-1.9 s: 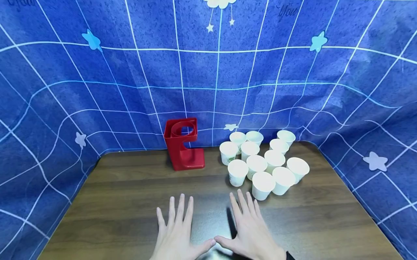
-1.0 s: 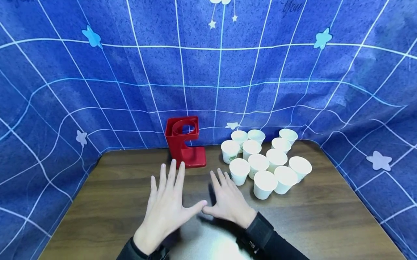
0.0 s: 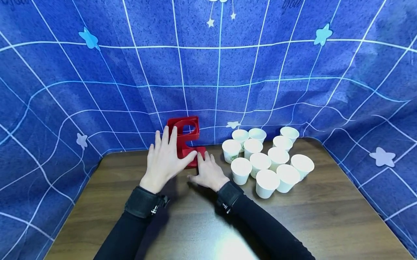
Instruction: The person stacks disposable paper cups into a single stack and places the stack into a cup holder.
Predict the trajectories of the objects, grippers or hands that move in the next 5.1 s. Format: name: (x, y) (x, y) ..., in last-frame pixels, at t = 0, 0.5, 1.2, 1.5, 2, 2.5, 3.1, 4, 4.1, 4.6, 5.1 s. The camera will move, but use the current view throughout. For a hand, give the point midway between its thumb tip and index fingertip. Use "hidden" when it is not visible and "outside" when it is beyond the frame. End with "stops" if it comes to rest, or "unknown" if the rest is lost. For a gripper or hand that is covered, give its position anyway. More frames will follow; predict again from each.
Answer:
red plastic cup holder: (185, 143) (185, 143) (185, 146) (185, 152) (181, 163) (174, 173) (169, 176) stops
left hand: (180, 139) (170, 134) (169, 139) (169, 146) (162, 158) (152, 169) (146, 174) (141, 171) (139, 175) (165, 211) (167, 206)
right hand: (189, 164) (196, 162) (199, 167) (201, 174) (197, 186) (191, 196) (187, 200) (188, 203) (190, 203) (208, 212) (230, 217)

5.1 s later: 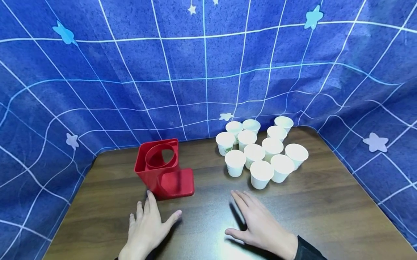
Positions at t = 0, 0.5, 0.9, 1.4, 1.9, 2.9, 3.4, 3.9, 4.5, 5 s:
white paper cup: (235, 163) (235, 163) (235, 163) (235, 163) (235, 163) (235, 163) (235, 163) (235, 162) (233, 169) (226, 184)
left hand: (160, 202) (180, 211) (200, 215) (201, 208) (201, 209) (225, 189) (227, 166) (231, 158) (230, 166) (223, 181)
right hand: (224, 211) (226, 212) (229, 213) (232, 205) (231, 206) (260, 175) (275, 162) (288, 158) (281, 162) (272, 170)

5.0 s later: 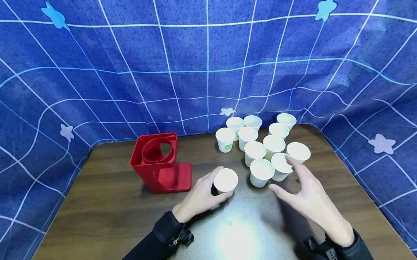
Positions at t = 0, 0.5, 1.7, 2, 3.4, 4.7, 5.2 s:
white paper cup: (225, 183) (213, 199) (206, 210) (206, 210) (213, 206) stops
left hand: (223, 180) (211, 197) (203, 209) (203, 208) (212, 205) stops
right hand: (274, 170) (244, 193) (236, 203) (251, 189) (299, 147) stops

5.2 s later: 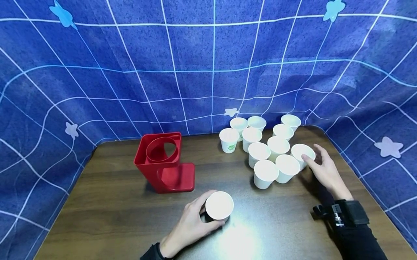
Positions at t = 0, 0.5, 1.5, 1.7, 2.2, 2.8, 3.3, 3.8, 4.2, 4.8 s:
white paper cup: (219, 207) (219, 207) (219, 207) (220, 208) (220, 208) (222, 210) (226, 214) (227, 215) (225, 219) (225, 220)
white paper cup: (302, 155) (302, 156) (311, 153) (317, 148) (321, 143) (309, 152) (264, 173) (243, 193) (236, 201) (233, 204)
left hand: (217, 207) (217, 207) (218, 207) (218, 208) (218, 209) (221, 211) (224, 216) stops
right hand: (306, 149) (300, 152) (310, 148) (315, 144) (321, 140) (310, 152) (264, 173) (242, 190) (234, 198) (231, 201)

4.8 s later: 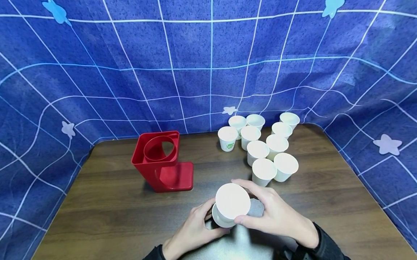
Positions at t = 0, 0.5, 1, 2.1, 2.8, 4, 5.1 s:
white paper cup: (231, 203) (229, 204) (227, 207) (227, 210) stops
right hand: (229, 200) (226, 202) (224, 206) (222, 212) (225, 207) (268, 168) (300, 142)

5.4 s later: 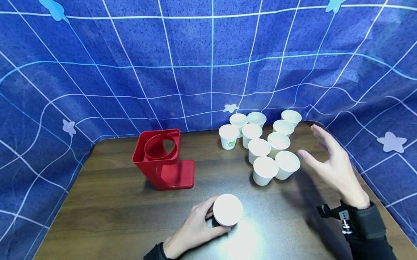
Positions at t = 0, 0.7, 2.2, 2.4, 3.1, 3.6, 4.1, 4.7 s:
white paper cup: (287, 165) (287, 165) (286, 165) (286, 165) (288, 164) (300, 158) (305, 156) (291, 163)
right hand: (302, 140) (297, 143) (279, 154) (278, 156) (280, 159) (293, 151) (297, 150) (283, 159)

